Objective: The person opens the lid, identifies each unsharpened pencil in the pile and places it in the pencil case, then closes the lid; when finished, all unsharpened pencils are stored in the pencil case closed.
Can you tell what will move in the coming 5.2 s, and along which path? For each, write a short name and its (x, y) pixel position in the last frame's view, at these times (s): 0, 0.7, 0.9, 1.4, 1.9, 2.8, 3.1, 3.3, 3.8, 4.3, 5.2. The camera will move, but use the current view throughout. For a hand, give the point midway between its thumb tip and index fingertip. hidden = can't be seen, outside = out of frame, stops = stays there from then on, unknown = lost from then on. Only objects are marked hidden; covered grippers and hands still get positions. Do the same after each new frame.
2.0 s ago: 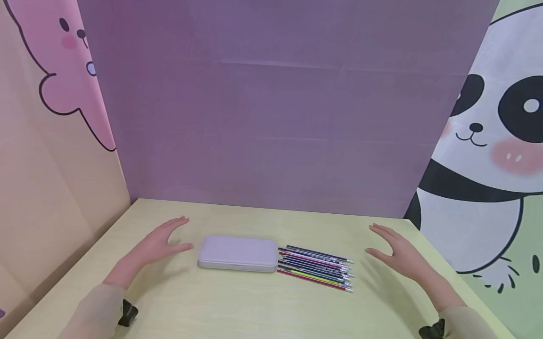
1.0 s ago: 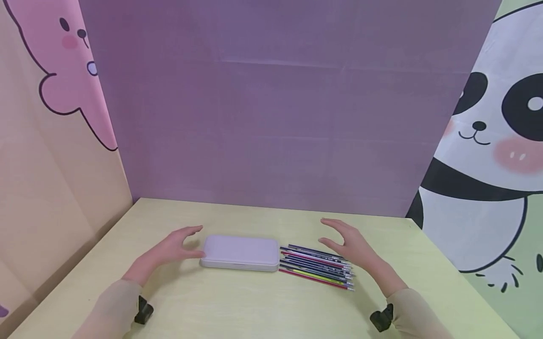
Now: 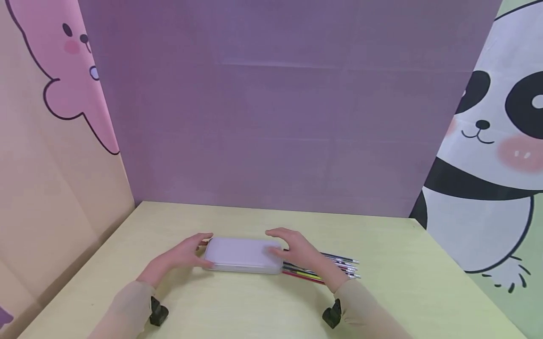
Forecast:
right hand: (278, 239) (260, 255) (260, 256) (258, 252) (257, 247) (258, 241) (259, 241) (261, 240) (270, 232) (282, 225) (283, 238)

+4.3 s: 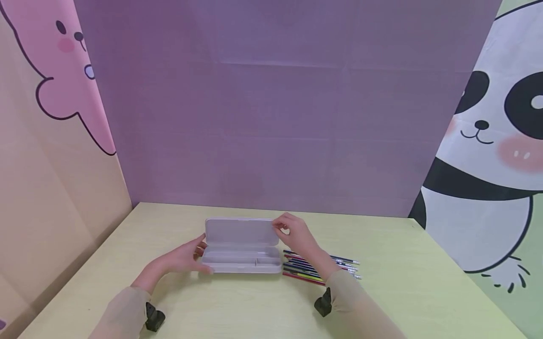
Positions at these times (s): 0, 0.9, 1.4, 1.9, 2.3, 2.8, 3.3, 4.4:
right hand: (282, 226) (283, 239) (283, 245) unknown

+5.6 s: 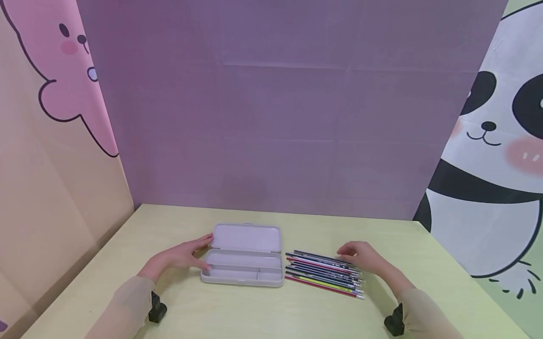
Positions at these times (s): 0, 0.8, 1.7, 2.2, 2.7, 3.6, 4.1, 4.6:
dark blue pencil: (326, 257) (326, 258) (324, 246) (307, 243) (287, 244) (252, 252) (246, 255) (244, 255)
right hand: (346, 253) (350, 257) (346, 248) (331, 245) (312, 245) (279, 250) (272, 253) (270, 253)

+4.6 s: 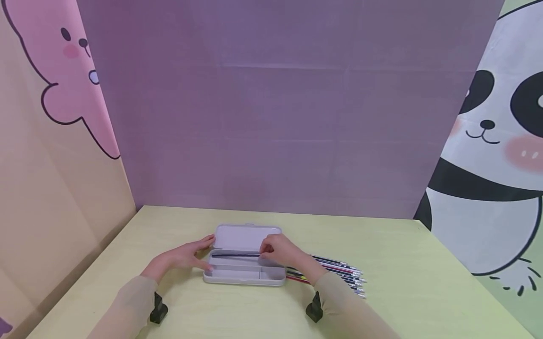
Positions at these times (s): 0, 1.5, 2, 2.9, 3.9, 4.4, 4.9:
right hand: (272, 253) (286, 247) (302, 246) (331, 250) (344, 259) stops

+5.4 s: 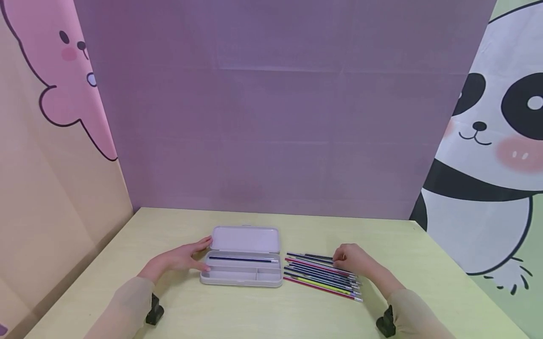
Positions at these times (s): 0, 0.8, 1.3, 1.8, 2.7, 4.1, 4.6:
dark blue pencil: (321, 260) (316, 252) (311, 251) (300, 250) (275, 251) (243, 261) (243, 262)
right hand: (341, 261) (338, 253) (333, 252) (323, 251) (300, 251) (270, 260) (270, 259)

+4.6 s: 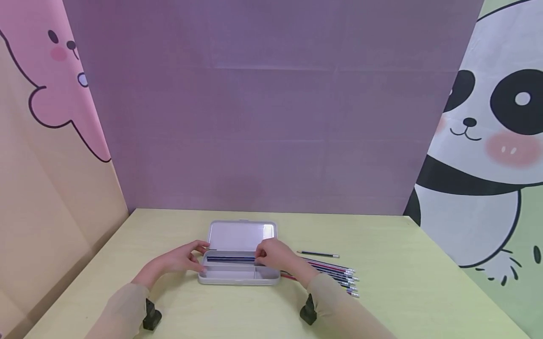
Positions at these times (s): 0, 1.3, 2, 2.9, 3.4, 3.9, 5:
right hand: (268, 257) (280, 248) (302, 250) (329, 256) (337, 262) (340, 263) (345, 257)

